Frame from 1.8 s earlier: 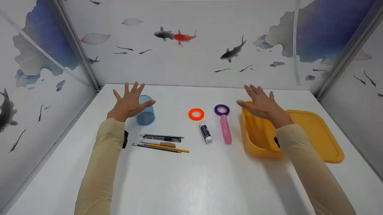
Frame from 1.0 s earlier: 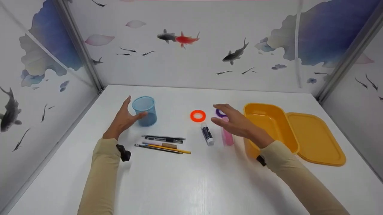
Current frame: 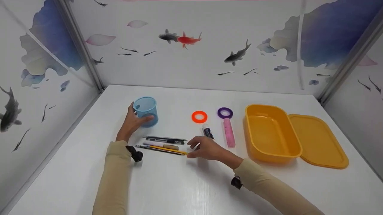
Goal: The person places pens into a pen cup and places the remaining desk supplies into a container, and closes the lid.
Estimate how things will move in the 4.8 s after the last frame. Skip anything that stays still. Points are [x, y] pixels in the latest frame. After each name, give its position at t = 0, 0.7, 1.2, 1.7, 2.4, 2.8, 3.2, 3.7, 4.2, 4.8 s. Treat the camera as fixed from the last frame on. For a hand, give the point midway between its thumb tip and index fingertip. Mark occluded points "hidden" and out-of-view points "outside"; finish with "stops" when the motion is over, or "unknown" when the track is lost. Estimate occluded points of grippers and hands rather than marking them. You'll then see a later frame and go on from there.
yellow pencil: [169, 150] [169, 150] [171, 149] [176, 140] [183, 126] [177, 111] [172, 100] [164, 95] [153, 103] [152, 110]
right hand: [190, 151] [191, 156] [193, 152] [196, 134] [198, 110] [192, 96] [188, 84] [180, 79] [168, 90] [164, 100]

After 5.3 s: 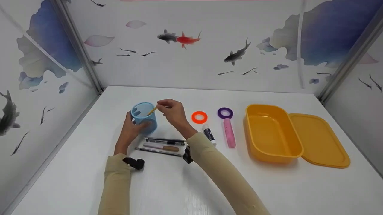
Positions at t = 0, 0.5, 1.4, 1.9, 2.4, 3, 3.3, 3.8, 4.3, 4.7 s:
dark striped pencil with eraser: [160, 152] [160, 152] [160, 152] [160, 152] [160, 152] [159, 153] [160, 154] [163, 155] [168, 151] [175, 143]
right hand: [161, 106] [168, 110] [183, 143] [185, 155] [184, 157] [184, 158] [184, 158] [189, 154] [194, 145] [197, 131]

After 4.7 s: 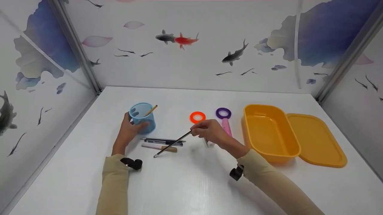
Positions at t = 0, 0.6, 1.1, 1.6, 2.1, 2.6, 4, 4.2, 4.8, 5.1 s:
dark striped pencil with eraser: [174, 143] [179, 123] [174, 105] [167, 89] [160, 92] [157, 103] [151, 109] stops
right hand: [195, 131] [195, 104] [188, 84] [182, 70] [176, 76] [171, 89] [169, 107] [172, 112] [180, 132] [181, 136]

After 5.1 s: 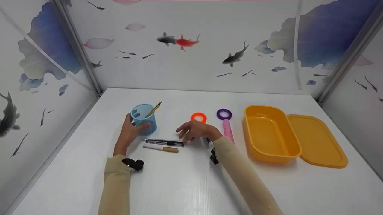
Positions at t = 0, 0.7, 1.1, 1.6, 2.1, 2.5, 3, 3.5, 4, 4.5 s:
dark blue pencil: [165, 140] [164, 140] [163, 141] [165, 136] [163, 132] [162, 122] [161, 111] [160, 102] [156, 108] [152, 111]
right hand: [182, 137] [183, 140] [183, 141] [184, 130] [181, 119] [179, 112] [181, 100] [177, 92] [169, 98] [167, 104]

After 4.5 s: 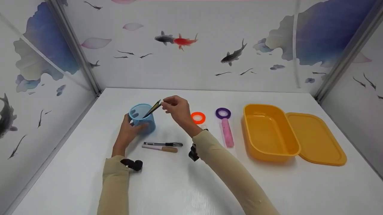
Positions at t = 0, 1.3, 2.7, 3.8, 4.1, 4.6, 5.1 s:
clear pen with black cap: [163, 144] [163, 144] [162, 144] [164, 141] [167, 135] [166, 123] [161, 110]
right hand: [165, 103] [171, 121] [178, 143] [179, 133] [178, 123] [176, 110] [174, 100]

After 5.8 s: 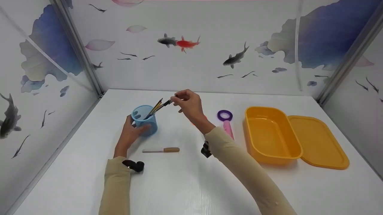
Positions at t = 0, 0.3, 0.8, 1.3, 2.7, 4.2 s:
clear pen with black cap: [161, 106] [160, 107] [155, 112] stops
right hand: [176, 98] [173, 99] [169, 104] [165, 108] [168, 130] [173, 150]

